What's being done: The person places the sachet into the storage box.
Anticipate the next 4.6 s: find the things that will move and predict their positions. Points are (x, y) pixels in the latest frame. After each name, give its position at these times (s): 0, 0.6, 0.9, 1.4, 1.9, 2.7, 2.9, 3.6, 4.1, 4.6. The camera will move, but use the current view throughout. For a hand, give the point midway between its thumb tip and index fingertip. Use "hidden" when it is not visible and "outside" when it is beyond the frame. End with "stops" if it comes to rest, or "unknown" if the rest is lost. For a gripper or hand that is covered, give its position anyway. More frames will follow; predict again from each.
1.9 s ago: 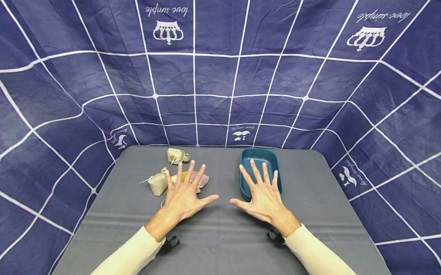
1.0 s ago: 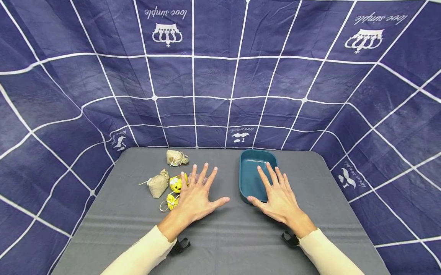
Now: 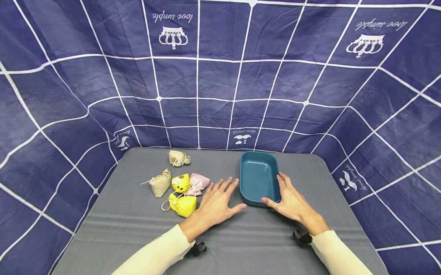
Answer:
teal storage box: (260, 178) (253, 180) (246, 182) (238, 184) (229, 185) stops
left hand: (239, 194) (235, 197) (229, 199) (219, 203) (210, 205) (196, 195) (192, 191) (184, 190) (181, 183) (180, 182)
right hand: (269, 188) (263, 191) (257, 193) (251, 193) (242, 196) stops

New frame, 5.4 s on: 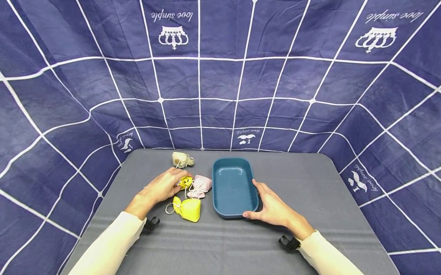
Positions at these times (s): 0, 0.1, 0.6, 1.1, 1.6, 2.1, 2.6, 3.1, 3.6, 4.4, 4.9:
yellow sachet: (185, 183) (184, 181) (185, 175) (197, 173) (215, 172) (230, 168) (239, 167) (241, 171) stops
left hand: (182, 183) (181, 182) (184, 176) (197, 173) (215, 171) (231, 165) (240, 165) (242, 165) (234, 164) (201, 177) (202, 186)

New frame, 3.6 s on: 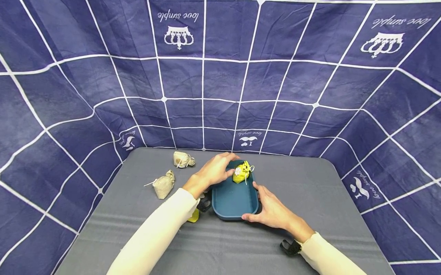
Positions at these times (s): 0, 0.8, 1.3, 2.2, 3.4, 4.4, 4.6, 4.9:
pink sachet: (202, 188) (202, 188) (204, 185) (205, 182) (205, 178) (207, 169) (210, 168) (213, 166)
left hand: (235, 165) (202, 177) (202, 186) (200, 183) (202, 175) (205, 165) (207, 164) (211, 161)

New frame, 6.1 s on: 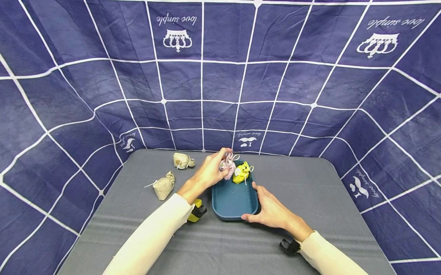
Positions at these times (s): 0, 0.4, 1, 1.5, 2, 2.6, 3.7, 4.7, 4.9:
yellow sachet: (195, 211) (195, 211) (195, 211) (195, 211) (195, 211) (188, 210) (191, 208) (197, 204) (200, 203)
left hand: (227, 161) (231, 166) (228, 170) (214, 175) (201, 188) (187, 206) (191, 210) (196, 203) (199, 200)

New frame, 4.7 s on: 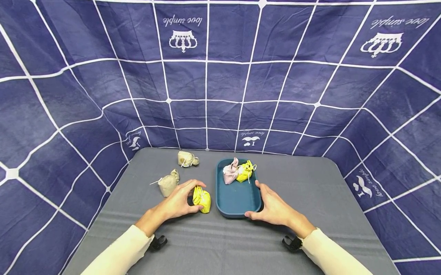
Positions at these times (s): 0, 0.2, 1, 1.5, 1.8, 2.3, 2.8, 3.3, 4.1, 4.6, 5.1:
yellow sachet: (202, 200) (204, 199) (207, 199) (206, 196) (205, 191) (208, 185) (217, 179) (230, 178) (244, 176) (246, 178) (248, 184)
left hand: (201, 200) (203, 197) (207, 197) (205, 195) (204, 190) (208, 182) (218, 176) (232, 174) (248, 174) (249, 175) (249, 179)

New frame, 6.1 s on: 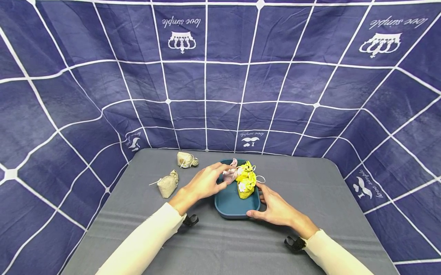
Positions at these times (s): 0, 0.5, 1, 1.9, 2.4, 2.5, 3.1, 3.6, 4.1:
beige burlap sachet: (168, 185) (168, 185) (169, 185) (169, 185) (169, 187) (170, 188) (171, 197) (173, 200) (177, 196)
left hand: (228, 176) (210, 175) (192, 174) (171, 173) (169, 177) (170, 179) (175, 197) (177, 200) (182, 195)

